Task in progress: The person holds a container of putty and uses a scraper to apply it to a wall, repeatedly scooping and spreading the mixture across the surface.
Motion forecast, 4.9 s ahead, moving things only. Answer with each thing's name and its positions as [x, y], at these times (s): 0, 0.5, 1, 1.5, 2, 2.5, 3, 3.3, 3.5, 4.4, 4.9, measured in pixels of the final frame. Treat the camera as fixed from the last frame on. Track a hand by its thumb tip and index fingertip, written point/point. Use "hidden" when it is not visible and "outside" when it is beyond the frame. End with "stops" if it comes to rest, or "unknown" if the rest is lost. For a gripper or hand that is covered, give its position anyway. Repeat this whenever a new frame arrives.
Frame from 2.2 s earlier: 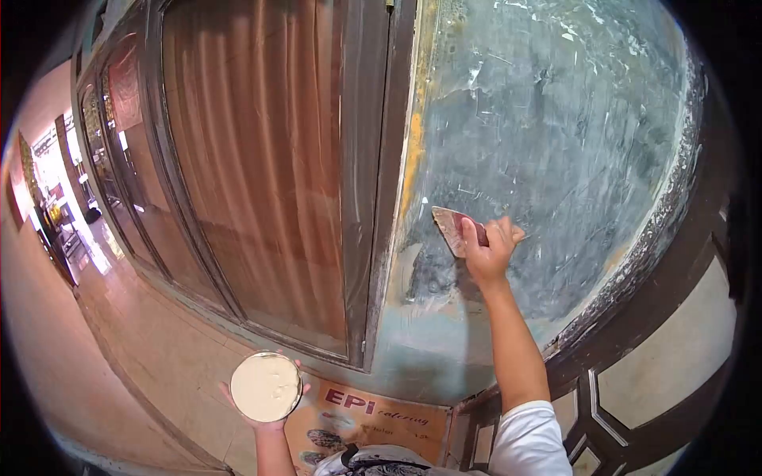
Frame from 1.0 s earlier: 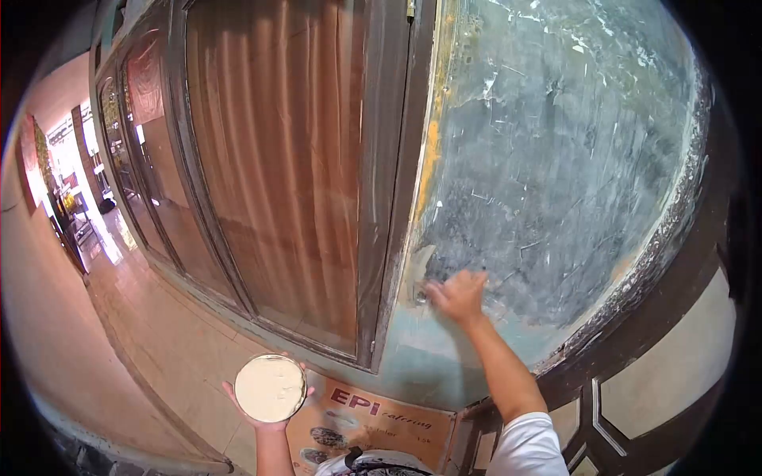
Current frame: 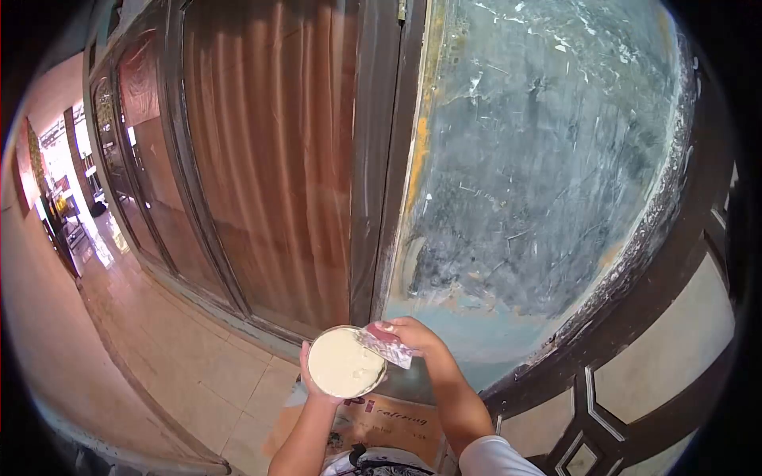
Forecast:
round container of putty: [346, 362] [355, 342] [367, 332] [373, 337] [384, 339] [399, 346] [402, 385] [334, 383] [304, 366] [283, 351] [284, 349]
red putty scraper: [387, 345] [419, 326] [440, 329] [446, 331] [448, 339] [453, 344] [464, 349] [434, 324] [421, 289] [406, 295] [410, 290]
left hand: [300, 343]/[339, 331] [310, 320]/[354, 311] [313, 314]/[367, 304] [317, 312]/[380, 304] [331, 309]/[393, 307] [347, 320]/[404, 314] [344, 374]/[398, 350] [276, 382]/[315, 351] [248, 367]/[280, 335] [233, 346]/[265, 320] [234, 345]/[262, 318]
right hand: [376, 323]/[369, 329] [421, 305]/[412, 311] [455, 320]/[448, 319] [456, 350]/[450, 341] [457, 364]/[447, 355] [464, 367]/[459, 360] [476, 355]/[476, 348] [441, 323]/[444, 319] [427, 292]/[430, 286] [409, 295]/[410, 293] [413, 291]/[416, 290]

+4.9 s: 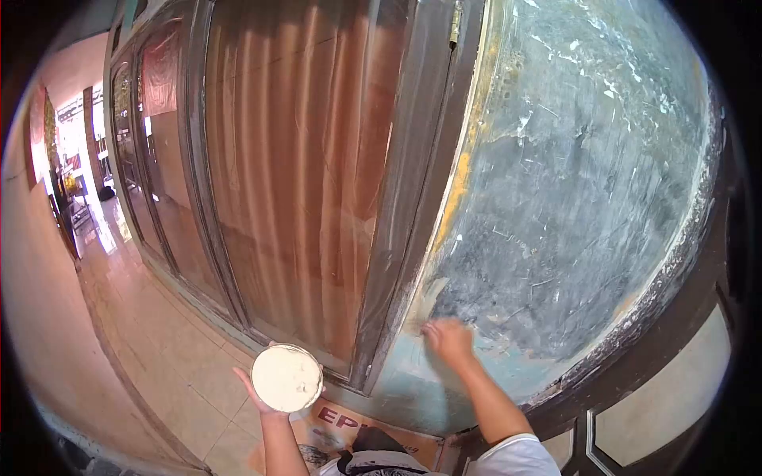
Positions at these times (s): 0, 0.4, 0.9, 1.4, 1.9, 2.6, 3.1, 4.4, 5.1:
round container of putty: [287, 377] [286, 377] [282, 377] [286, 377] [291, 381] [303, 380] [309, 375] [309, 375] [292, 384]
red putty scraper: [424, 327] [415, 345] [419, 350] [423, 342] [428, 336] [449, 298] [459, 289] [419, 352] [473, 289]
left hand: [234, 367]/[266, 343] [233, 368]/[269, 345] [231, 368]/[269, 346] [235, 365]/[272, 343] [239, 369]/[281, 348] [253, 366]/[291, 346] [258, 363]/[293, 342] [260, 360]/[301, 341] [241, 372]/[284, 351]
right hand: [427, 329]/[430, 328] [420, 349]/[423, 344] [422, 351]/[426, 351] [425, 345]/[428, 344] [431, 340]/[433, 339] [456, 307]/[457, 304] [459, 302]/[460, 300] [423, 347]/[426, 346] [476, 297]/[478, 295]

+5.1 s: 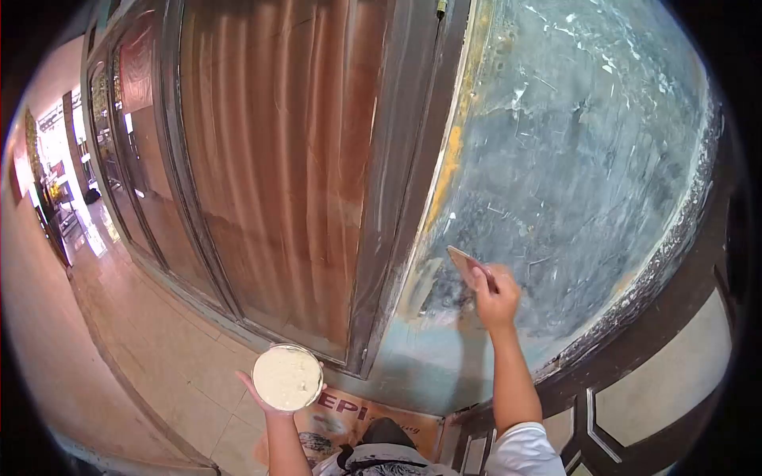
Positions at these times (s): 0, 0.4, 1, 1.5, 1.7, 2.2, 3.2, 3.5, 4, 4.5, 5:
round container of putty: [288, 377] [286, 382] [277, 371] [325, 338] [335, 338] [333, 338] [330, 339] [315, 344] [304, 344] [302, 344] [295, 346]
red putty scraper: [469, 269] [438, 293] [451, 265] [429, 292] [435, 300] [444, 309] [453, 258] [441, 272] [433, 264] [421, 277] [436, 260]
left hand: [236, 369]/[277, 343] [235, 375]/[270, 351] [223, 365]/[272, 336] [253, 321]/[324, 291] [260, 315]/[342, 288] unknown
right hand: [472, 277]/[474, 276] [441, 294]/[445, 291] [455, 269]/[458, 264] [447, 323]/[439, 312] [453, 336]/[444, 327] [461, 341]/[454, 332] [470, 255]/[469, 244] [444, 265]/[456, 261] [431, 255]/[448, 260] [415, 274]/[432, 275] [434, 254]/[452, 260]

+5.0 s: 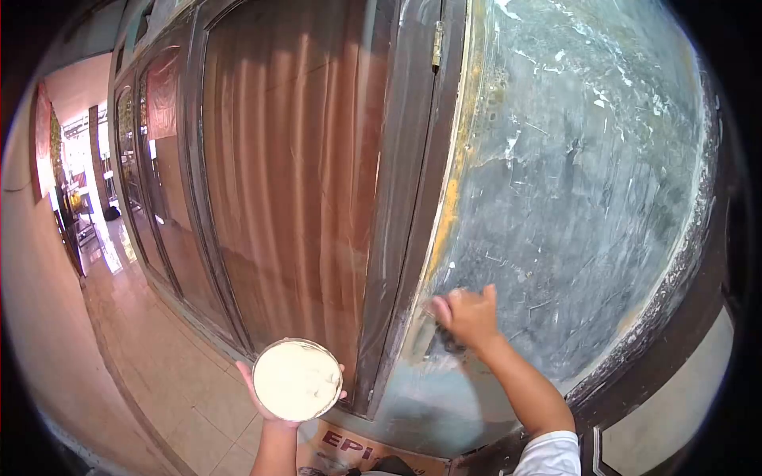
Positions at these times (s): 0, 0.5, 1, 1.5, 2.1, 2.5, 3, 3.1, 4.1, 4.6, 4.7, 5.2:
round container of putty: [296, 380] [293, 383] [291, 389] [293, 393] [295, 394] [298, 395] [298, 395] [296, 395] stops
red putty scraper: [436, 307] [444, 300] [424, 330] [415, 354] [434, 330] [421, 363] [420, 365] [445, 323] [451, 320] [441, 330] [468, 304] [464, 308]
left hand: [237, 361]/[296, 338] [234, 365]/[287, 342] [232, 371]/[289, 348] [233, 374]/[286, 350] [235, 375]/[289, 351] [238, 377]/[294, 354] [241, 378]/[296, 356] [238, 379]/[294, 357] [234, 382]/[286, 358] [230, 383]/[284, 361] [230, 384]/[285, 360] [239, 381]/[289, 360]
right hand: [434, 301]/[451, 306] [447, 293]/[463, 302] [421, 326]/[437, 330] [416, 349]/[428, 350] [436, 324]/[448, 328] [419, 356]/[434, 358] [418, 359]/[429, 358] [443, 322]/[452, 325] [449, 316]/[462, 323] [441, 326]/[454, 333] [463, 305]/[475, 314] [465, 306]/[478, 312]

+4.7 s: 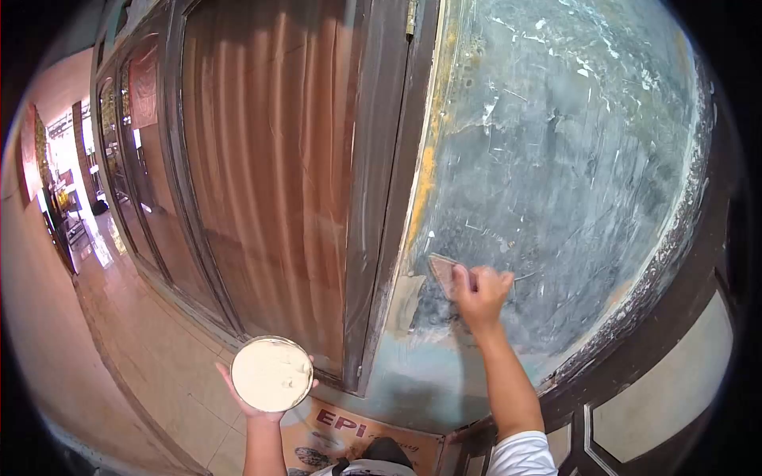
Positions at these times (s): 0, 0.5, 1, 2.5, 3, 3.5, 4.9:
round container of putty: [272, 374] [275, 373] [277, 373] [373, 394] [403, 395] [427, 401] [376, 404]
red putty scraper: [450, 275] [445, 279] [434, 298] [432, 379] [468, 382] [498, 407] [434, 393]
left hand: [215, 363]/[267, 337] [224, 360]/[272, 336] [225, 361]/[274, 337] [328, 365]/[377, 361] [352, 374]/[411, 367] [369, 375]/[439, 371] [325, 367]/[384, 367]
right hand: [444, 276]/[457, 285] [446, 276]/[460, 283] [434, 295]/[448, 302] [429, 360]/[421, 362] [485, 385]/[481, 378] [512, 424]/[498, 418] [446, 417]/[433, 405]

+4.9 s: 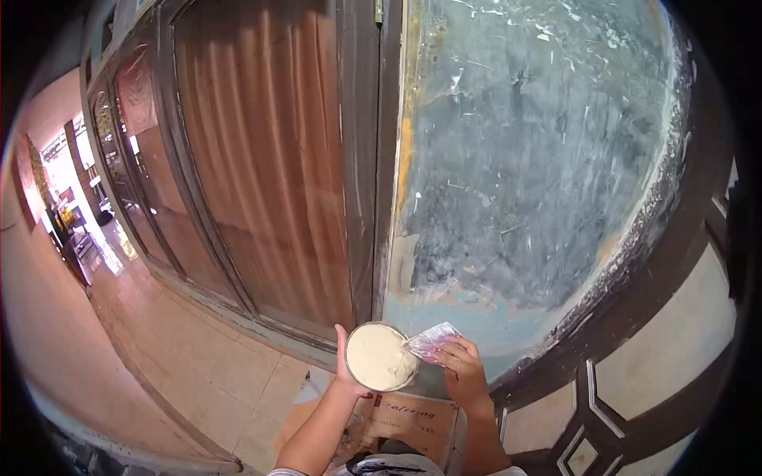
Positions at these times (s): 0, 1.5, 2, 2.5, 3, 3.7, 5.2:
round container of putty: [381, 357] [334, 333] [339, 338] [332, 342] [331, 342] [330, 341] [335, 335]
red putty scraper: [433, 343] [409, 274] [409, 282] [409, 288] [410, 280] [411, 270] [405, 300]
left hand: [332, 325]/[386, 322] [290, 320]/[330, 301] [294, 326]/[335, 306] [287, 331]/[327, 310] [285, 331]/[327, 309] [283, 331]/[325, 308] [289, 324]/[331, 303]
right hand: [446, 366]/[432, 354] [416, 274]/[420, 269] [410, 286]/[412, 283] [409, 289]/[413, 287] [408, 286]/[413, 285] [414, 270]/[421, 269] [405, 303]/[411, 303]

